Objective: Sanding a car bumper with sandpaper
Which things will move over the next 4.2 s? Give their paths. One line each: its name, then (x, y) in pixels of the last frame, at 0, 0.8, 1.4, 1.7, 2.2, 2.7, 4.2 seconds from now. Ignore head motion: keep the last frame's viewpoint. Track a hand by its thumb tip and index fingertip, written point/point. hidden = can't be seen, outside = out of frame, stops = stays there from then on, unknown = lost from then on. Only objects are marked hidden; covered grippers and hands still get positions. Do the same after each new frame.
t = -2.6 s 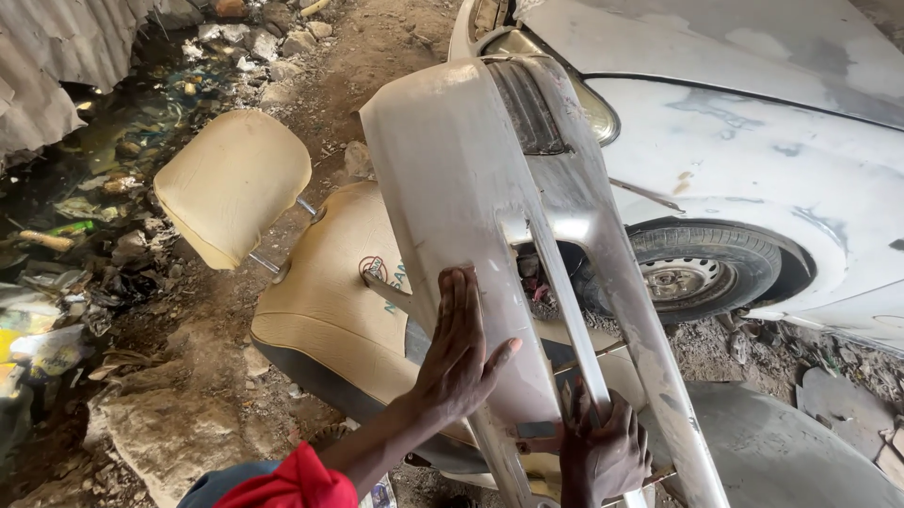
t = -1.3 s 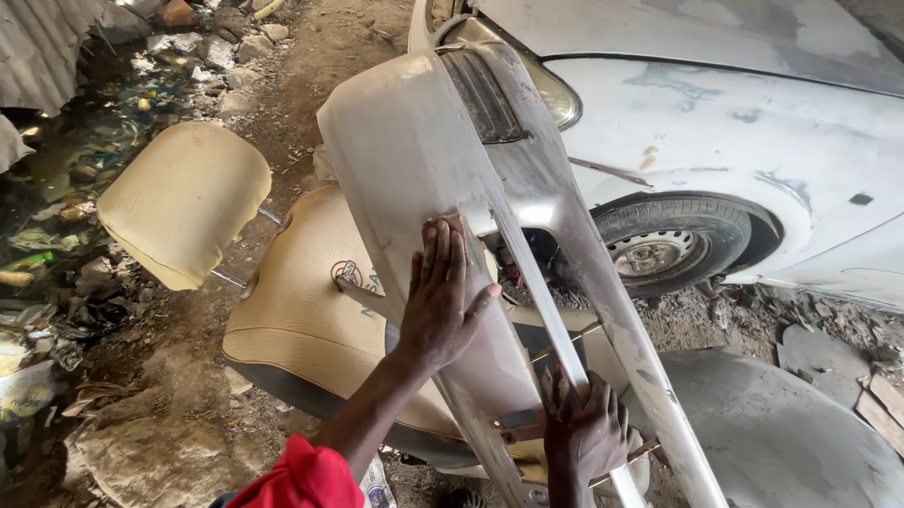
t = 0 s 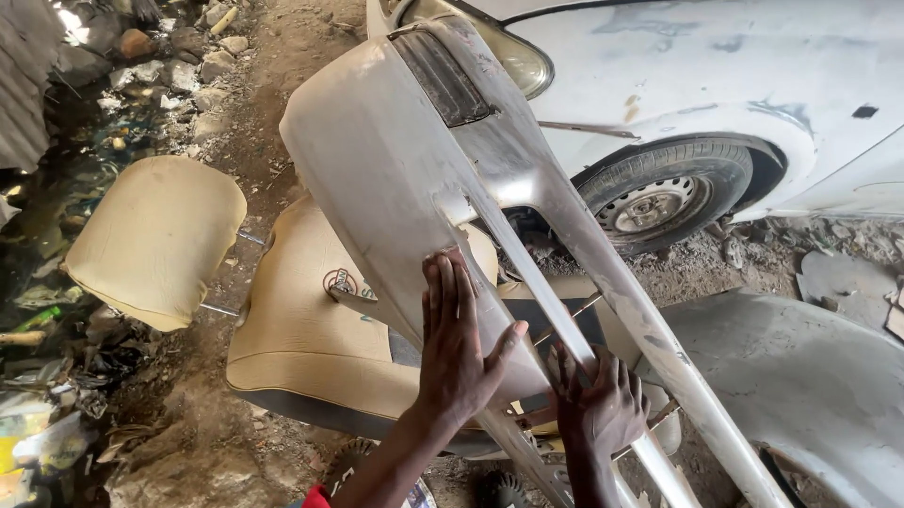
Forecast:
small reddish-brown sandpaper piece: (448, 261) (426, 217) (428, 214) (440, 251) (446, 266) (448, 270) (421, 225)
left hand: (519, 319)/(454, 256) (482, 276)/(430, 217) (492, 280)/(432, 217) (507, 318)/(446, 253) (509, 333)/(452, 266) (511, 342)/(455, 272) (486, 280)/(426, 229)

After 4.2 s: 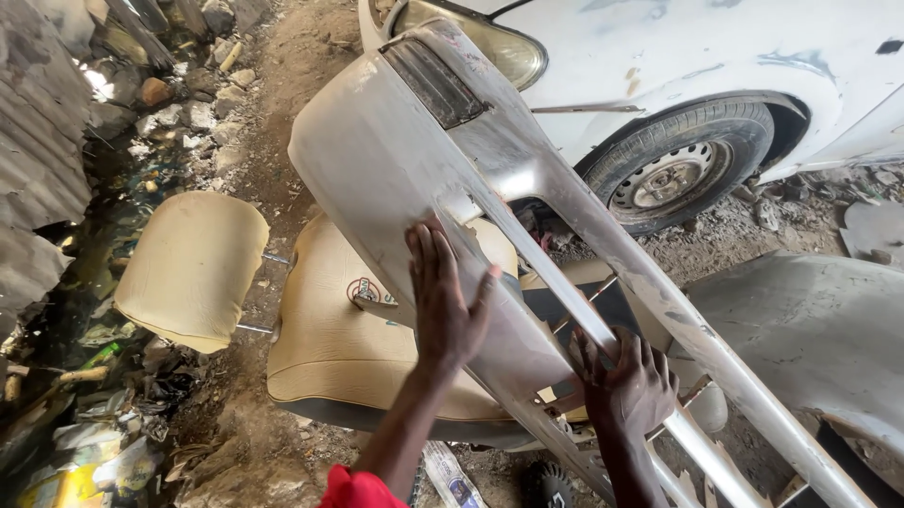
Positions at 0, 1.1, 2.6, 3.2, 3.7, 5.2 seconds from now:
left hand: (496, 273)/(433, 230) (501, 278)/(439, 237) (487, 264)/(426, 220) (506, 276)/(448, 227) (492, 265)/(446, 226) (516, 271)/(437, 218)

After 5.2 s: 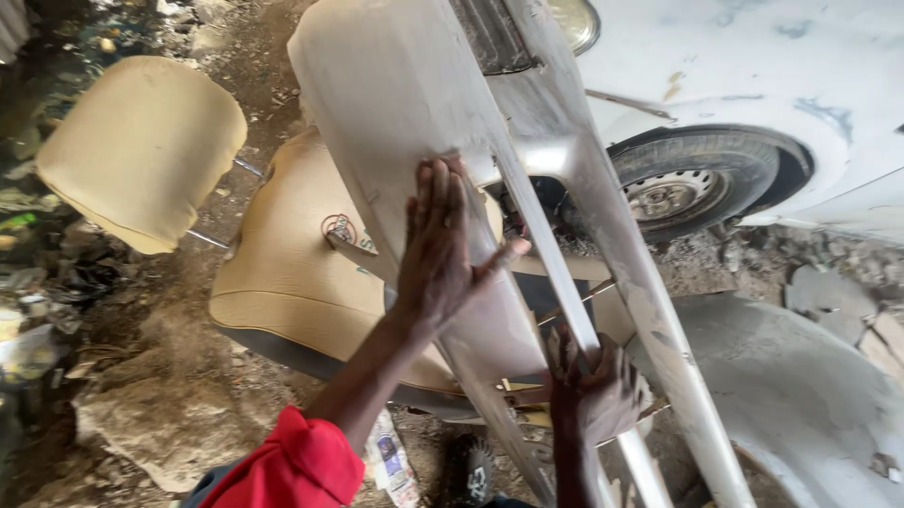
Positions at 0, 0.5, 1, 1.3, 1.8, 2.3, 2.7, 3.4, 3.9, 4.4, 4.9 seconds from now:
small reddish-brown sandpaper piece: (445, 167) (444, 167) (442, 160) (461, 203) (461, 199) (453, 188) (459, 209) (438, 169) (444, 167) (444, 161) hidden
left hand: (524, 252)/(452, 170) (530, 246)/(456, 172) (520, 234)/(453, 163) (537, 274)/(467, 193) (541, 277)/(470, 195) (527, 263)/(463, 182) (530, 281)/(469, 197) (504, 237)/(448, 164) (512, 239)/(456, 163) (512, 235)/(455, 155) (511, 264)/(460, 184)

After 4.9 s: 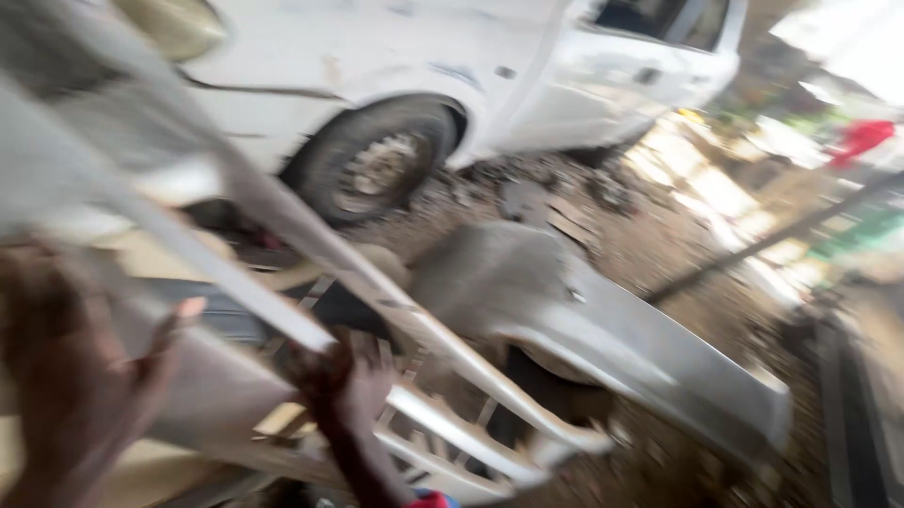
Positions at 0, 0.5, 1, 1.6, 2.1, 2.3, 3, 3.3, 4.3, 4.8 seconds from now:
small reddish-brown sandpaper piece: hidden hidden (57, 279) (63, 261) (67, 256) (24, 236) (126, 289) (135, 286) (97, 263) (55, 246)
left hand: (189, 307)/(53, 246) (179, 338)/(184, 327) (214, 331)/(65, 280) (213, 308)/(77, 250) (217, 304)/(75, 248) (191, 287)/(46, 234) (179, 301)/(109, 260) (182, 308)/(114, 267) (134, 300)/(78, 249) (106, 286)/(44, 230)
right hand: (295, 347)/(330, 331) (297, 344)/(327, 336) (310, 332)/(340, 324) (310, 336)/(340, 331) (307, 338)/(340, 333) (309, 339)/(339, 331) (309, 339)/(339, 332) (308, 338)/(339, 330) (305, 349)/(335, 335) (305, 347)/(334, 336)

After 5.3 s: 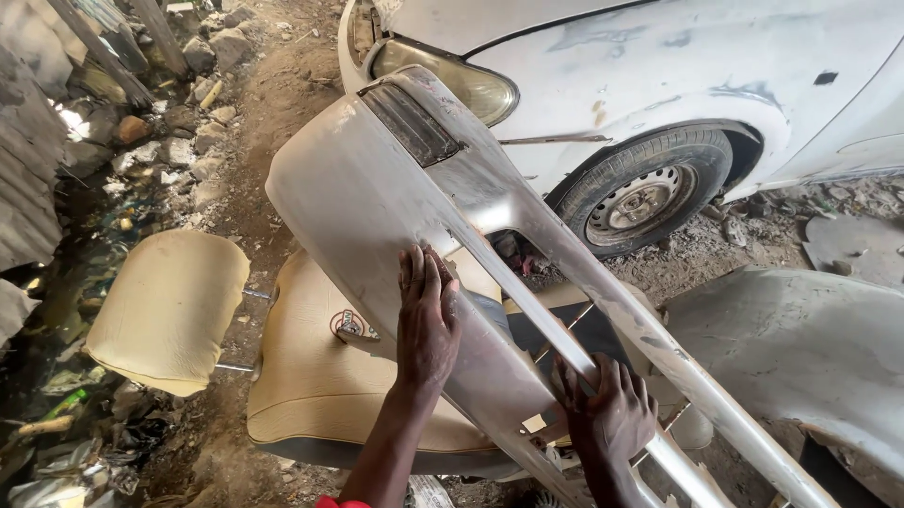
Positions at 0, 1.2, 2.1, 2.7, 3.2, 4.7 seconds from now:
small reddish-brown sandpaper piece: (429, 260) (447, 278) (441, 289) (462, 301) (457, 297) (449, 287)
left hand: (454, 284)/(430, 249) (469, 301)/(435, 264) (467, 312)/(438, 274) (485, 330)/(464, 292) (481, 325)/(457, 285) (481, 334)/(458, 286)
right hand: (565, 366)/(590, 364) (563, 361)/(592, 357) (564, 352)/(589, 352) (565, 345)/(591, 346) (563, 343)/(588, 349) outside

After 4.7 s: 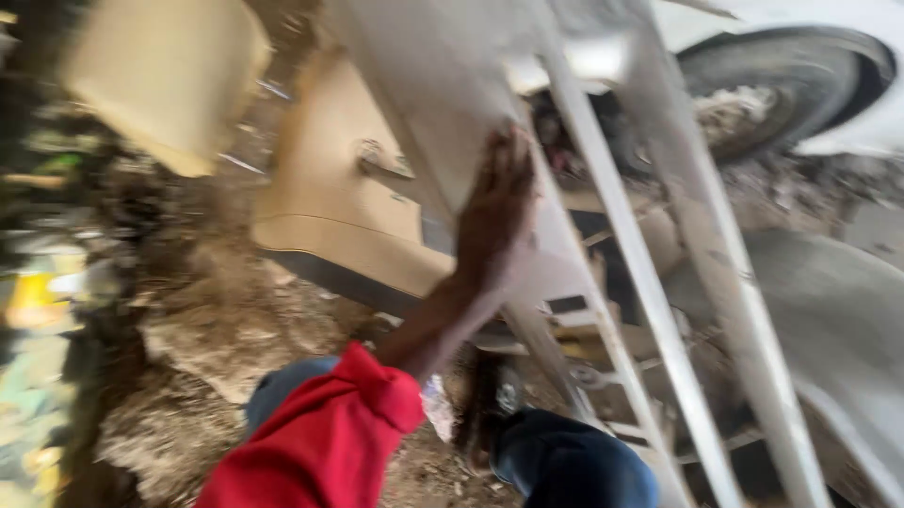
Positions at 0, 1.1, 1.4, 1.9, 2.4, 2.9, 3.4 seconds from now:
small reddish-brown sandpaper piece: (514, 141) (521, 140) (526, 150) (534, 152) (542, 154) (555, 158) (558, 162)
left hand: (529, 206)/(528, 142) (544, 202)/(540, 145) (541, 193)/(538, 143) (551, 196)/(546, 144) (554, 203)/(549, 145) (574, 205)/(564, 150) (562, 200)/(563, 148)
right hand: (488, 470)/outside outside outside (469, 433)/(463, 433) (630, 298)/(623, 302) (658, 259)/(665, 261) (660, 256)/(662, 262)

